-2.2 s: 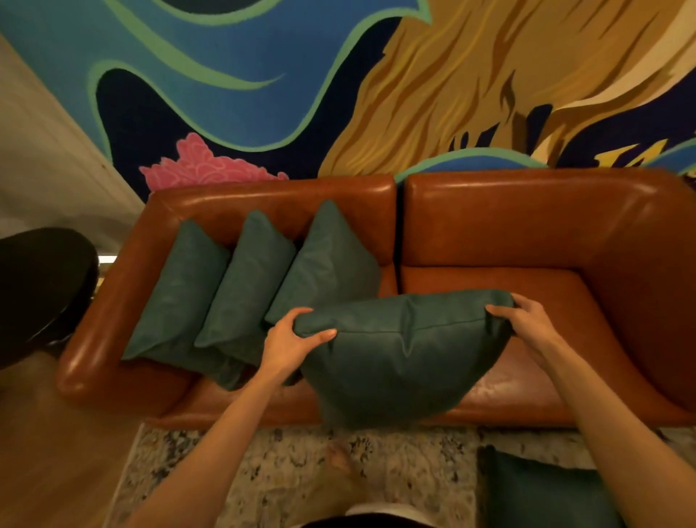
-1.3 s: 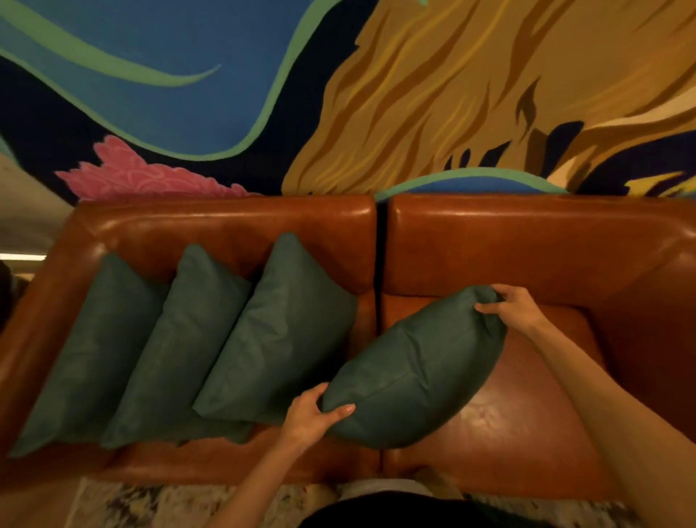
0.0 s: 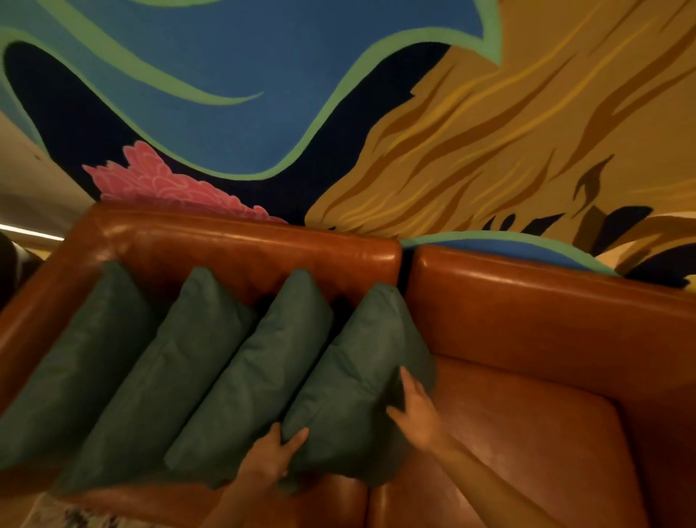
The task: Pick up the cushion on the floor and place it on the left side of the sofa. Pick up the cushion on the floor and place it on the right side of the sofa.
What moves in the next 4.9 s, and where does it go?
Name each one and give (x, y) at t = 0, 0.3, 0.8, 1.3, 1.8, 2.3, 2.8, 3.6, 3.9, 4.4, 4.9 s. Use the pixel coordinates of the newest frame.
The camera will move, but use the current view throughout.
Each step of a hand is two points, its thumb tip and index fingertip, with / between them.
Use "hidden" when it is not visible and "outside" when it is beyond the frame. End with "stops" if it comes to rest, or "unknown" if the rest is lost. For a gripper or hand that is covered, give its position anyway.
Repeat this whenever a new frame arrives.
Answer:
left hand: (309, 434)/(285, 435) (304, 436)/(290, 401) (344, 475)/(363, 471) outside outside outside outside outside outside outside outside
right hand: (389, 410)/(405, 366) (400, 411)/(396, 394) outside outside outside outside outside outside outside outside outside

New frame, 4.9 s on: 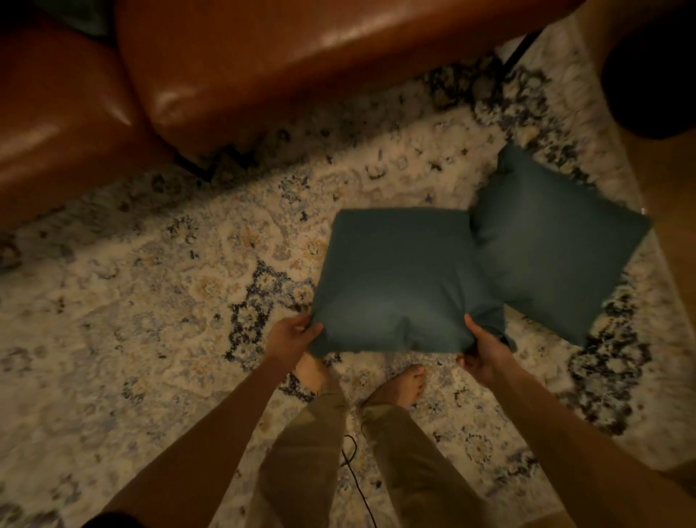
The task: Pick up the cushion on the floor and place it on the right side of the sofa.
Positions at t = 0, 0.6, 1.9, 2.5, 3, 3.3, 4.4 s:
dark green cushion: (405, 283) (377, 369) hidden hidden outside outside outside
left hand: (322, 327)/(312, 317) (193, 498)/(178, 466) unknown
right hand: (463, 316)/(461, 328) (522, 354)/(539, 366) unknown

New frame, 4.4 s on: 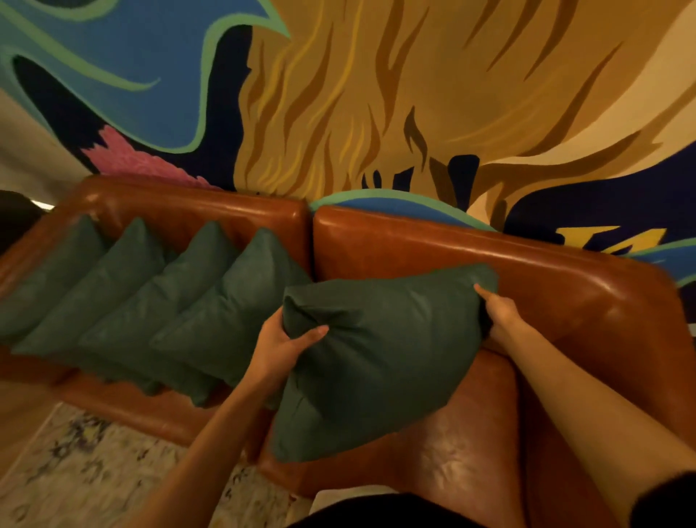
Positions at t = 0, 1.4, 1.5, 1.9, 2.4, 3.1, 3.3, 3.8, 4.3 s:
dark green cushion: (375, 354) (347, 329) stops
left hand: (329, 332)/(315, 307) (319, 359)/(329, 352) (325, 364)/(334, 355) (294, 423)/(300, 425) outside outside outside outside outside
right hand: (468, 283)/(469, 294) (418, 347)/(408, 348) (421, 365)/(412, 368) (369, 477)/(352, 478) outside outside outside outside outside

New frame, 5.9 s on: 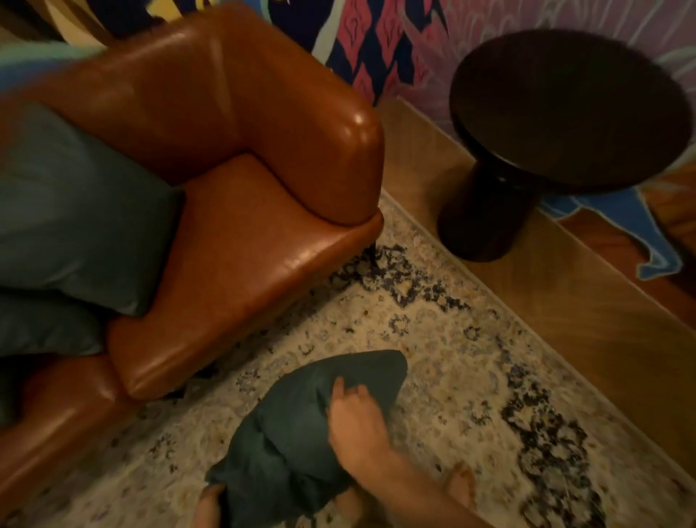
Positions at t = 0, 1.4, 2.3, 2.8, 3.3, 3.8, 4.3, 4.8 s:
dark green cushion: (299, 435) (257, 192) (209, 213) (208, 208) (205, 195) (200, 191) (210, 185) (206, 178)
right hand: (337, 404)/(342, 366) (278, 111)/(316, 137) (225, 139)/(238, 119) (197, 170)/(190, 145) (171, 177)/(164, 140) (225, 149)/(230, 130) (212, 155)/(216, 130) (217, 146)/(218, 128)

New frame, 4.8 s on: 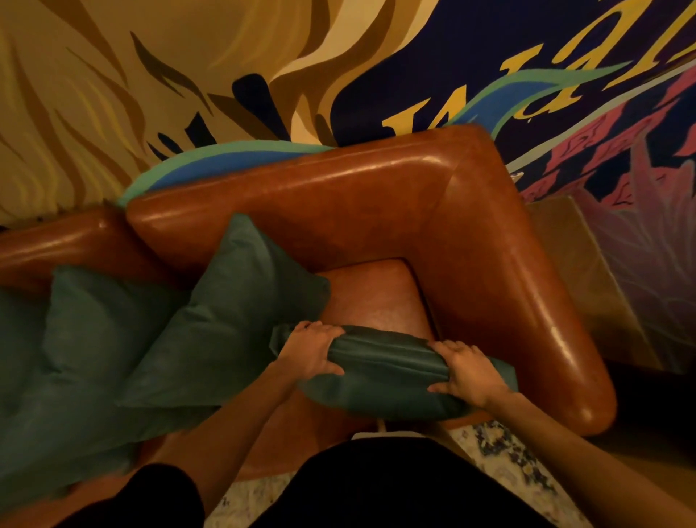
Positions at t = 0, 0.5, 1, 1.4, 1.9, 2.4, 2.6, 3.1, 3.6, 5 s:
dark green cushion: (223, 321) (223, 321) (223, 321) (244, 327) (231, 344) (227, 391) (233, 386) (234, 389) (281, 389) (371, 366)
dark green cushion: (386, 370) (379, 371) (380, 357) (416, 329) (396, 277) (371, 271) (374, 267) (383, 268) (387, 263) (387, 263)
left hand: (344, 374)/(342, 333) (295, 361)/(307, 328) (253, 319)/(239, 291) (235, 333)/(194, 299) (208, 359)/(181, 345) (193, 415)/(167, 415) (216, 403)/(168, 398) (214, 409)/(182, 367) (291, 405)/(283, 354) (271, 324)/(275, 303)
right hand: (427, 390)/(426, 341) (456, 397)/(445, 347) (382, 369)/(385, 313) (413, 331)/(428, 297) (382, 266)/(399, 237) (367, 269)/(375, 241) (372, 262)/(380, 226) (398, 260)/(407, 220) (319, 349)/(339, 315) (473, 368)/(476, 370)

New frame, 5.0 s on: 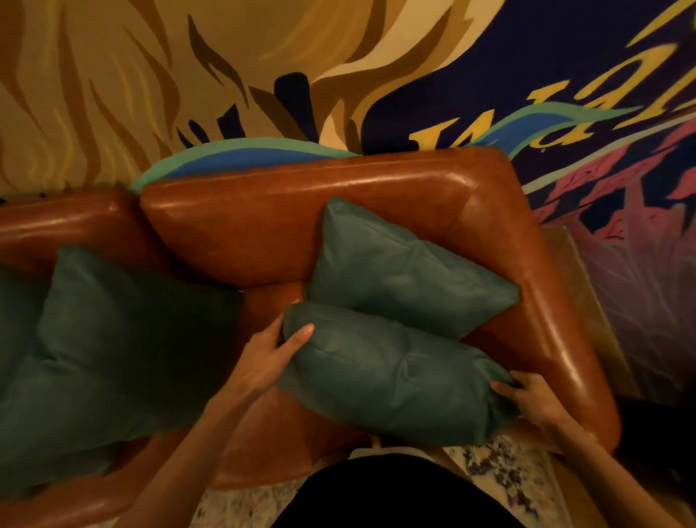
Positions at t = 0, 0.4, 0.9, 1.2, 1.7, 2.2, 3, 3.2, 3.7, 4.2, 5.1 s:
dark green cushion: (391, 376) (409, 359) (421, 370) (439, 371) (445, 375) (445, 375) (445, 375) (445, 375) (440, 372) (437, 370) (428, 398)
left hand: (304, 323)/(302, 303) (315, 282)/(318, 280) (323, 318)/(330, 310) (343, 322)/(347, 311) (348, 256)/(339, 249) (336, 206)/(330, 208) (312, 205)/(305, 205) (328, 235)/(315, 233) (358, 311)/(346, 326) (351, 306)/(344, 310) (315, 367)/(321, 364)
right hand: (490, 385)/(491, 387) (510, 390)/(508, 389) (511, 390)/(514, 394) (537, 393)/(540, 396) (538, 348)/(541, 346) (501, 284)/(502, 286) (502, 272)/(497, 278) (517, 305)/(519, 316) (535, 389)/(537, 385) (534, 380)/(535, 371) (420, 368)/(410, 370)

